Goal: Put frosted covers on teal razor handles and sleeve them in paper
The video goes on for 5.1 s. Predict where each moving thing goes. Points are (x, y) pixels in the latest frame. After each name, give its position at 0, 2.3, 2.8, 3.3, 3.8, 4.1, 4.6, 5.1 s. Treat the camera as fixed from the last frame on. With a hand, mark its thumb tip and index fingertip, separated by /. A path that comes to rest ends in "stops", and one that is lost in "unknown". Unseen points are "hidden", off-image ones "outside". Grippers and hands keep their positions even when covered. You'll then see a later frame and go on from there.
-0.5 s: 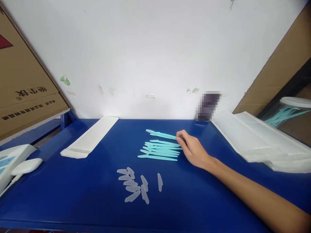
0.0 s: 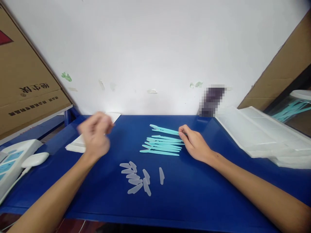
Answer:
frosted razor cover: (162, 175) (162, 175) (162, 175) (162, 175) (162, 175) (162, 175) (164, 169) (144, 133)
right hand: (180, 133)/(181, 136) (172, 151)/(172, 156) (172, 149)/(173, 153) (170, 151)/(170, 152) (170, 154)/(169, 153) (170, 154)/(170, 155) (174, 149)/(178, 151) (180, 136)/(181, 139)

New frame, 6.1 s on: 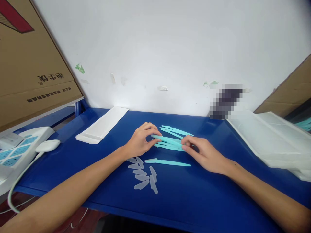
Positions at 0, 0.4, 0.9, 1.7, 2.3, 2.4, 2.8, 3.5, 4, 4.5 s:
frosted razor cover: (153, 173) (153, 173) (153, 172) (155, 171) (150, 128) (151, 128) (153, 129) hidden hidden hidden
frosted razor cover: (154, 185) (154, 185) (154, 185) (154, 185) (154, 185) (154, 185) (154, 185) (154, 185) (154, 185) (159, 141)
teal razor handle: (171, 141) (169, 147) (168, 155) stops
teal razor handle: hidden hidden hidden hidden (177, 129) (177, 130) (175, 131) (170, 144) hidden hidden
left hand: (162, 140)/(162, 138) (159, 147)/(159, 144) (157, 178)/(157, 170) (160, 170)/(156, 163) (153, 131)/(152, 130) (152, 129)/(153, 128) (155, 131)/(157, 130) (155, 145)/(155, 143) (157, 192)/(158, 179) (162, 146)/(158, 145)
right hand: (183, 145)/(184, 149) (181, 149)/(182, 153) (181, 150)/(181, 150) (185, 146)/(187, 149) (196, 134)/(197, 137) (196, 134)/(197, 137) (195, 136)/(195, 137) (184, 147)/(184, 150) (184, 147)/(183, 148) (185, 147)/(188, 150)

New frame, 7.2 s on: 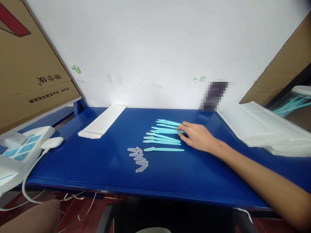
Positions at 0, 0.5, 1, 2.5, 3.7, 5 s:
frosted razor cover: (139, 151) (139, 151) (139, 151) (139, 134) (146, 129) hidden
frosted razor cover: (142, 168) (142, 168) (142, 168) (142, 168) (142, 168) (147, 157)

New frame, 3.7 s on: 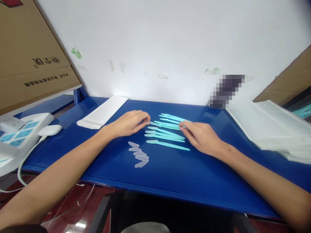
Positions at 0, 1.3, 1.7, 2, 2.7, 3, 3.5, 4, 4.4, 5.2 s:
frosted razor cover: (141, 164) (148, 152) (154, 144) (147, 113) (148, 112) (153, 119) hidden hidden hidden hidden
frosted razor cover: (142, 158) (142, 158) (142, 158) (142, 158) (142, 158) (142, 158) (142, 158) (140, 147) (144, 138) (144, 126)
teal razor handle: hidden (170, 124) (170, 121) (170, 116) (168, 120) (170, 124) (168, 130) stops
left hand: (149, 123)/(148, 124) (147, 155)/(147, 153) (153, 145)/(150, 146) (153, 115)/(149, 116) (151, 112)/(152, 115) (156, 120)/(157, 122) (152, 123)/(151, 124) (142, 153)/(142, 144) (149, 146)/(145, 140) (147, 128)/(144, 130)
right hand: (182, 129)/(181, 131) (184, 129)/(185, 132) (185, 127)/(187, 130) (186, 125)/(188, 128) (185, 126)/(186, 129) (184, 128)/(185, 131) (185, 126)/(186, 130) (186, 127)/(188, 130) (187, 125)/(190, 129) (190, 120)/(191, 124)

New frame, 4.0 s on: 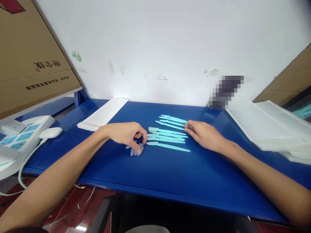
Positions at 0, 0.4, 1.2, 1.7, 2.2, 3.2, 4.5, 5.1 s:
frosted razor cover: (140, 149) (144, 140) (144, 128) (146, 113) (151, 115) (153, 124) hidden hidden
frosted razor cover: (133, 151) (133, 151) (133, 151) (133, 151) (133, 151) (133, 151) (147, 119) (149, 113)
teal razor handle: (171, 125) (170, 123) (171, 121) (172, 116) (172, 116) (167, 130) hidden hidden
teal razor handle: hidden hidden hidden hidden hidden (172, 122) (174, 116) (169, 119)
left hand: (142, 155)/(142, 146) (149, 148)/(146, 142) (147, 130)/(144, 132) (147, 111)/(146, 109) (151, 115)/(146, 116) (153, 125)/(150, 125) (151, 122)/(151, 120) (151, 112)/(148, 112)
right hand: (186, 128)/(188, 132) (187, 126)/(190, 131) (190, 122)/(191, 125) (189, 116)/(190, 121) (191, 115)/(192, 118) (181, 129)/(181, 132) (190, 122)/(190, 124) (188, 124)/(188, 126)

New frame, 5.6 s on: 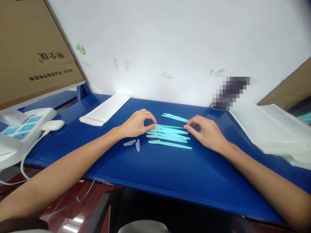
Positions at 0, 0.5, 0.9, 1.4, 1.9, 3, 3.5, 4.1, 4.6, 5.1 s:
frosted razor cover: (138, 145) (138, 144) (142, 135) (146, 126) (148, 120) (153, 114) (154, 115) hidden hidden hidden
frosted razor cover: (129, 143) (129, 143) (129, 143) (129, 143) (129, 143) (129, 143) (129, 143) (129, 143) (135, 133) (151, 118)
teal razor handle: (174, 118) (175, 118) (178, 118) (182, 118) (173, 118) (172, 118) (172, 117) (175, 136) stops
left hand: (157, 125)/(157, 125) (139, 150)/(132, 141) (145, 133)/(142, 134) (144, 128)/(140, 128) (147, 120)/(148, 120) (155, 117)/(156, 114) (156, 118)/(156, 115) (152, 122)/(150, 120) (135, 136)/(132, 137) (154, 122)/(152, 120)
right hand: (186, 126)/(188, 128) (191, 124)/(185, 121) (192, 124)/(190, 125) (195, 123)/(195, 126) (190, 123)/(190, 124) (189, 122)/(190, 125) (189, 121)/(190, 125) (191, 124)/(190, 122) (196, 123)/(196, 126) (192, 123)/(192, 126)

